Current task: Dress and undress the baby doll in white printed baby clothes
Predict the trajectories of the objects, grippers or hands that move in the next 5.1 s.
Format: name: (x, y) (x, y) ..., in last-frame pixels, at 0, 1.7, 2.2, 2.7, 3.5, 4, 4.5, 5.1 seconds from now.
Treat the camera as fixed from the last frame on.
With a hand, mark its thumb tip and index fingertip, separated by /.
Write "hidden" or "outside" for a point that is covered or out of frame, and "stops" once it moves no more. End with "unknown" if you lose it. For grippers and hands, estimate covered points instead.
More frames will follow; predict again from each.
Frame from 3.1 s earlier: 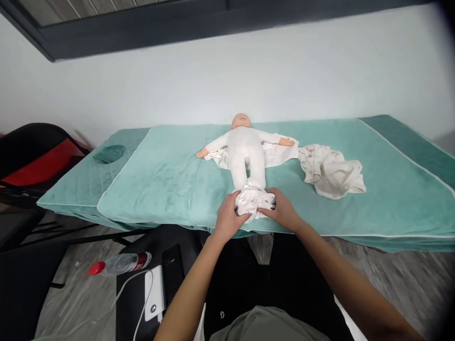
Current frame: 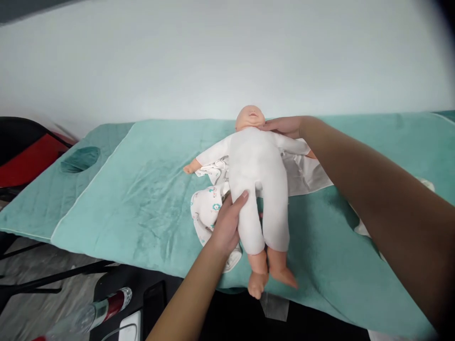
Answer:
baby doll: (256, 170) (172, 152) stops
white baby pants with teal print: (208, 213) (208, 213) (219, 223) (251, 240) (232, 269) (162, 325) outside outside
white baby shirt with teal print: (300, 173) (267, 174) (261, 252) (319, 282) outside outside outside outside
left hand: (247, 193)/(248, 188) (145, 196)/(138, 187) (211, 219)/(217, 215) (287, 271)/(274, 226) (232, 271)/(222, 235) unknown
right hand: (258, 129)/(256, 131) (262, 154)/(272, 153) (223, 229)/(238, 221) (267, 213)/(261, 204) (294, 221)/(284, 187) (295, 190)/(296, 192) (298, 189)/(297, 193) (300, 188)/(296, 190)

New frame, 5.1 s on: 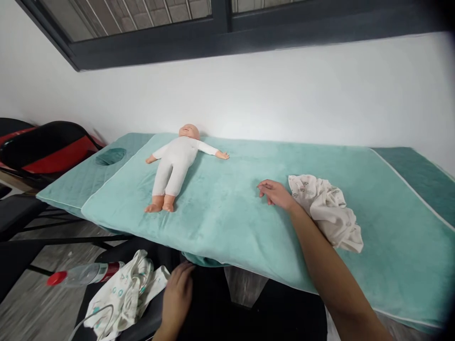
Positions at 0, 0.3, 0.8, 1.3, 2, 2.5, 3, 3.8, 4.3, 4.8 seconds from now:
cream printed baby shirt: (318, 201) (318, 201) (318, 201) (315, 199) (293, 194) (272, 196) (279, 216) (243, 223) (236, 222) (204, 218)
cream baby pants with green print: (340, 225) (340, 225) (340, 225) (340, 225) (340, 225) (340, 225) (351, 207) (351, 251) stops
left hand: (190, 279)/(198, 269) outside/(300, 335) outside (261, 292)/(272, 284) (241, 282)/(254, 277) (239, 196)/(237, 183) (268, 214)/(268, 199) (222, 209)/(231, 201) (216, 205)/(223, 196) (175, 182)/(192, 168)
right hand: (259, 188)/(258, 190) (260, 195)/(257, 196) (300, 227)/(303, 216) (292, 213)/(301, 204) (293, 169)/(300, 179) (294, 177)/(290, 189) (355, 197)/(359, 204) (275, 204)/(265, 203) (279, 195)/(278, 191) (187, 206)/(202, 195)

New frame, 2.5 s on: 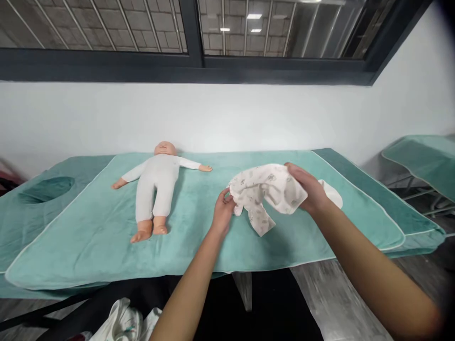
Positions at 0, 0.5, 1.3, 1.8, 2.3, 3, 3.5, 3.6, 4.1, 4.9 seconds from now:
cream printed baby shirt: (264, 192) (269, 210) (243, 224) (243, 220) (223, 218) (230, 189) (214, 234) (220, 221) (232, 196) (233, 202)
cream baby pants with green print: (331, 195) (313, 191) (323, 220) stops
left hand: (237, 199)/(231, 189) (262, 210)/(259, 197) (225, 214)/(229, 207) (228, 206)/(229, 199) (200, 188)/(211, 174) (173, 186)/(189, 174) (207, 183)/(196, 185) (201, 180)/(194, 182) (172, 184)/(175, 178) (202, 179)/(198, 182)
right hand: (285, 169)/(282, 179) (314, 182)/(317, 187) (269, 198)/(259, 200) (271, 189)/(267, 188) (225, 200)/(231, 192) (257, 159)/(250, 158) (226, 209)/(236, 206) (230, 193)/(236, 191) (274, 172)/(263, 170) (257, 176)/(259, 178)

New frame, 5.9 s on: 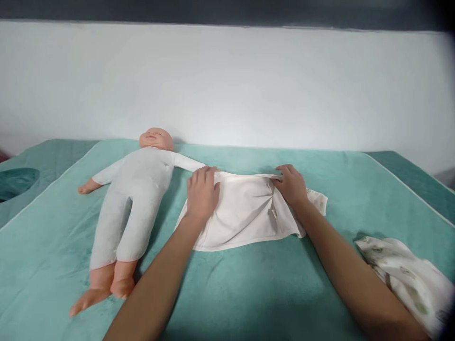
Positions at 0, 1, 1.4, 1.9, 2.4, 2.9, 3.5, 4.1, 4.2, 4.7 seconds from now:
left hand: (219, 183)/(217, 171) (234, 192)/(232, 179) (239, 212)/(240, 196) (232, 249)/(234, 242) (192, 216)/(184, 205) (182, 214)/(183, 212) (185, 219)/(187, 213) (177, 215)/(176, 211) (171, 208)/(171, 203) (170, 207)/(176, 191)
right hand: (275, 179)/(275, 170) (252, 190)/(254, 178) (244, 225)/(240, 207) (287, 235)/(277, 236) (315, 194)/(318, 191) (322, 184)/(320, 176) (213, 209)/(213, 206) (208, 224)/(203, 214) (210, 221)/(205, 213) (220, 211)/(216, 210)

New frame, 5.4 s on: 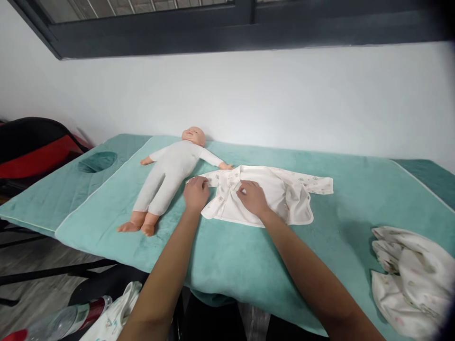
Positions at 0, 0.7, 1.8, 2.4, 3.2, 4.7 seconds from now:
baby doll: (174, 164) (174, 164) (174, 164) (174, 164) (174, 164) (171, 155)
cream printed baby shirt: (262, 195) (252, 191) (248, 187) (250, 189) (251, 193) (243, 197)
left hand: (202, 184)/(207, 182) (217, 186)/(218, 183) (218, 189)/(216, 179) (207, 186)/(207, 176) (204, 180)/(204, 177) (158, 153)/(167, 156)
right hand: (240, 190)/(239, 192) (232, 173)/(239, 170) (213, 181)/(212, 170) (219, 191)/(218, 183) (233, 178)/(240, 168) unknown

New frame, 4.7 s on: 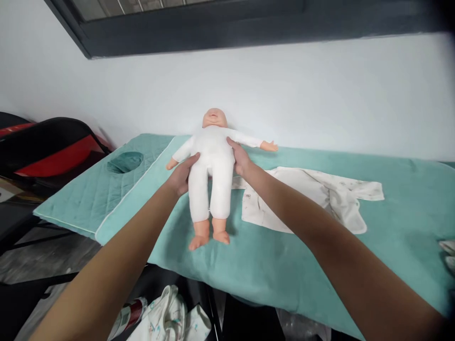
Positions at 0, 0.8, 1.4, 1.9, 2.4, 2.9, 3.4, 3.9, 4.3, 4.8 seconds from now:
baby doll: (213, 156) (334, 210) (326, 203) (324, 205) (327, 207) (319, 201) (310, 194) (308, 196) (310, 196) (313, 196)
cream printed baby shirt: (306, 200) (306, 200) (281, 203) (279, 201) (285, 202) (288, 200) (297, 196) (330, 187) (289, 188) (312, 192)
left hand: (201, 154)/(206, 156) (328, 209)/(317, 200) (260, 175)/(259, 175) (256, 170)/(253, 168) (263, 176)/(259, 167) (265, 177)/(260, 171) (295, 166)/(290, 160) (323, 202)/(326, 192) (283, 190)/(272, 185) (299, 182)/(293, 188)

